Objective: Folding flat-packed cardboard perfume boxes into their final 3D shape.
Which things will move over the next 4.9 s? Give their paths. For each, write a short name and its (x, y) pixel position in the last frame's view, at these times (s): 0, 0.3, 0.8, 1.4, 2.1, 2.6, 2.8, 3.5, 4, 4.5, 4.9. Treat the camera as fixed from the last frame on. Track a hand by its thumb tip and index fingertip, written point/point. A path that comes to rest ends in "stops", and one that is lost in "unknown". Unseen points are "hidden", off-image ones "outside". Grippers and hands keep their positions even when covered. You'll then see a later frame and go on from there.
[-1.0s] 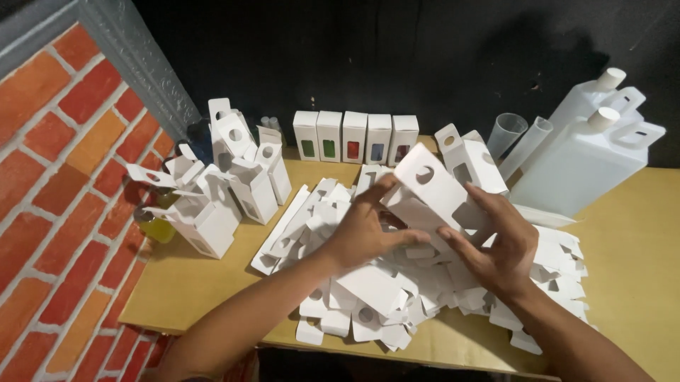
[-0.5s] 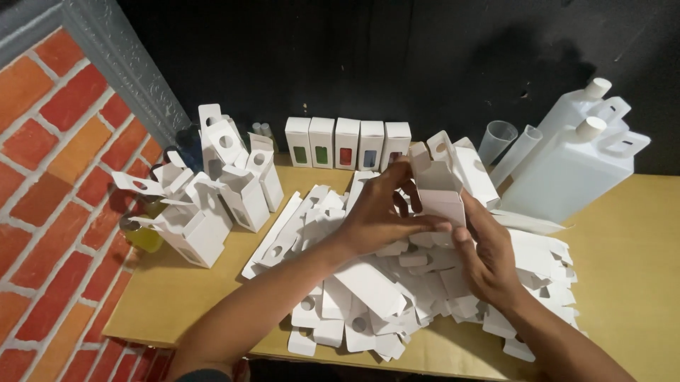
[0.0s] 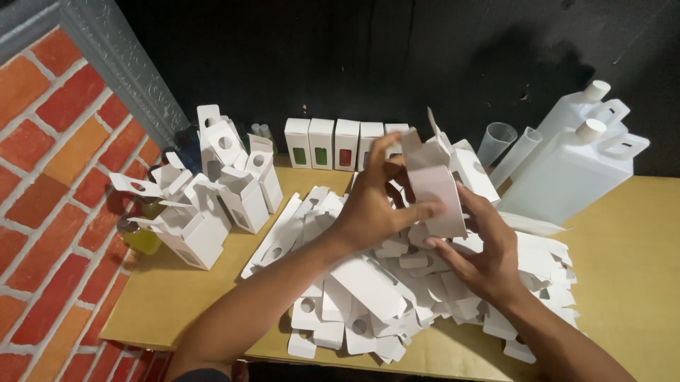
white cardboard perfume box with hang tab: (436, 191) (428, 191) (423, 194) (423, 191) (420, 174) (434, 191) (430, 187) (432, 195) (436, 200) (461, 192) (459, 186)
left hand: (445, 210)/(409, 138) (428, 179)/(392, 108) (418, 166)/(409, 170) (419, 178)/(392, 139) (422, 207)/(386, 138) (428, 223)/(424, 216) (429, 216)/(425, 217) (441, 201)/(464, 187) (439, 207)/(437, 213) (432, 198)/(422, 181) (424, 192)/(410, 175)
right hand: (432, 241)/(461, 183) (433, 267)/(458, 193) (486, 247)/(478, 214) (505, 224)/(484, 215) (440, 221)/(452, 196) (433, 241)/(457, 209) (437, 251)/(454, 226) (443, 251)/(517, 262) (467, 243)/(492, 244) (490, 226)/(503, 247) (491, 216)/(506, 232)

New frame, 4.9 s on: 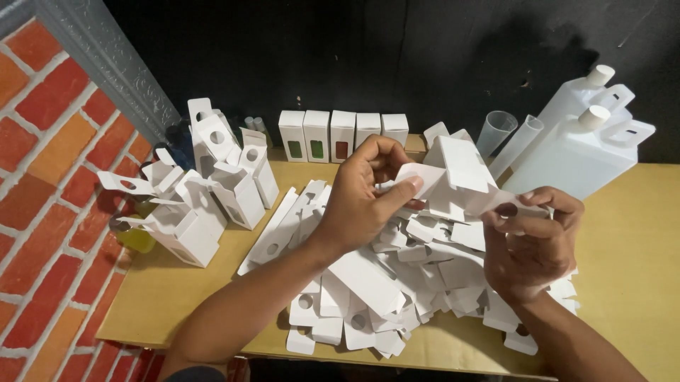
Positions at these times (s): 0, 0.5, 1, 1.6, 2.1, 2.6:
white cardboard perfume box with hang tab: (457, 178) (451, 180) (452, 192) (454, 178) (425, 183) (432, 208)
left hand: (420, 185)/(406, 168) (424, 189)/(410, 169) (450, 219)/(426, 130) (442, 214)/(428, 156) (404, 149)/(385, 139) (424, 167)/(396, 155)
right hand: (490, 208)/(506, 224) (456, 225)/(465, 206) (462, 213)/(475, 224) (458, 241)/(572, 177) (440, 233)/(468, 199) (434, 224)/(444, 216)

